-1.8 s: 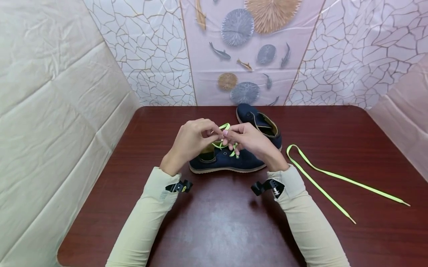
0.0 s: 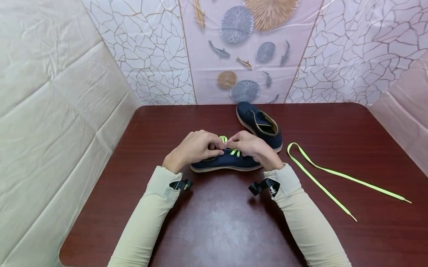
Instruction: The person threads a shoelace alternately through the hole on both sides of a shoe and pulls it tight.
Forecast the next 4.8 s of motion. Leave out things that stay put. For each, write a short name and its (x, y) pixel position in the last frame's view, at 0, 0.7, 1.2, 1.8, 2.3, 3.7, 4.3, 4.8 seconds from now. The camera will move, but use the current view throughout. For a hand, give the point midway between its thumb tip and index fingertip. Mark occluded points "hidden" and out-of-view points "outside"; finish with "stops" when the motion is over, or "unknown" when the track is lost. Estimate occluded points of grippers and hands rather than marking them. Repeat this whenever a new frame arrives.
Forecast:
left hand: (227, 152) (228, 152) (229, 156) (231, 150) (228, 139) (213, 129) (223, 147) (227, 144)
right hand: (232, 147) (233, 150) (236, 148) (231, 145) (235, 145) (237, 147) (238, 143) (239, 139)

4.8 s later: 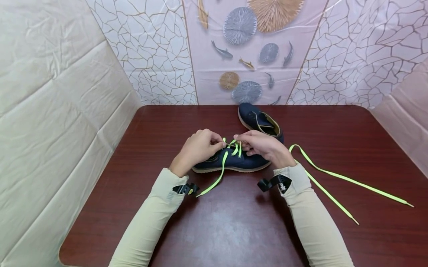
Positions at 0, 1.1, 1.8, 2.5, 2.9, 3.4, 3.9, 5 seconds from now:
neon green shoelace: (229, 151) (227, 151) (227, 151) (239, 150) (237, 150) (231, 152) (234, 150) (228, 152)
left hand: (229, 145) (226, 150) (231, 147) (230, 150) (229, 147) (221, 150) (231, 157) (220, 151)

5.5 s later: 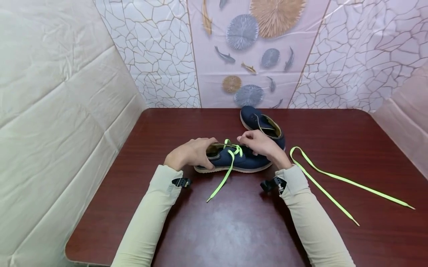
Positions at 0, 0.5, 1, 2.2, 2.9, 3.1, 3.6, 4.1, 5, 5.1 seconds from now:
navy blue shoe: (233, 159) (227, 153) (228, 144) (222, 141) stops
navy blue shoe: (263, 126) (263, 126) (263, 131) (269, 145) (263, 159) (261, 163) (256, 167) (254, 167) stops
left hand: (221, 156) (213, 149) (213, 141) (248, 140) (260, 163) (256, 163) (243, 165) (226, 156) (204, 131) (203, 131)
right hand: (243, 141) (280, 118) (282, 127) (281, 149) (265, 165) (268, 157) (266, 157) (263, 157) (274, 157) (273, 158)

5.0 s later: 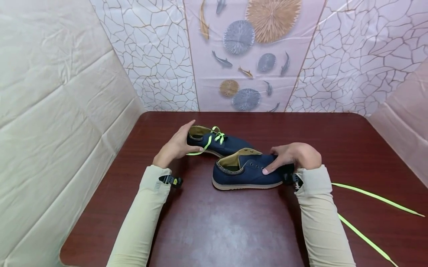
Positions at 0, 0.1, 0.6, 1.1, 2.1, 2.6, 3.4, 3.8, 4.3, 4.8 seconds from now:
navy blue shoe: (220, 144) (220, 144) (227, 142) (234, 141) stops
navy blue shoe: (249, 171) (249, 171) (238, 170) (234, 170) stops
neon green shoelace: (334, 185) (334, 185) (334, 185) (334, 185) (334, 185) (334, 185) (299, 167) (301, 165) (302, 168) (304, 166)
left hand: (201, 134) (201, 134) (209, 134) (212, 131) (224, 163) (227, 160) (228, 154) (228, 151) (228, 149) (238, 158)
right hand: (271, 160) (270, 160) (258, 163) (255, 164) (311, 188) unknown

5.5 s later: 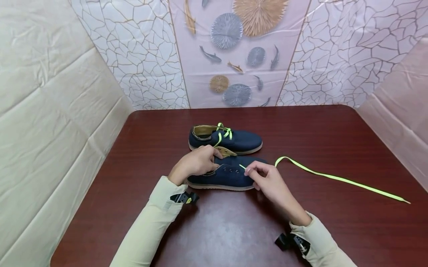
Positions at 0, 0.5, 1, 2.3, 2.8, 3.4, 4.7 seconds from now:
neon green shoelace: (298, 165) (295, 165) (295, 164) (296, 167) (292, 167) (274, 185) (235, 172)
left hand: (226, 162) (237, 164) (235, 173) (231, 170) (237, 171) (227, 155) (162, 109)
right hand: (250, 173) (250, 177) (247, 181) (242, 181) (240, 179) (240, 184) (242, 183)

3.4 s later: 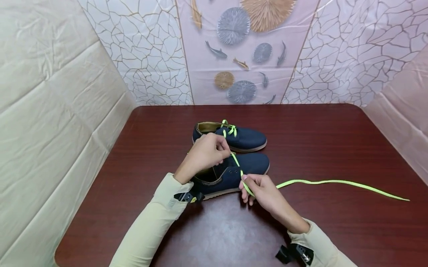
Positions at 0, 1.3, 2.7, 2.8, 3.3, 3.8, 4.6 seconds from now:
neon green shoelace: (281, 185) (241, 170) stops
left hand: (232, 153) (167, 105) (172, 104) (176, 105) (198, 115) (230, 136) (234, 151)
right hand: (245, 183) (247, 182) (250, 191) (252, 195) (251, 164) (230, 138) (244, 151)

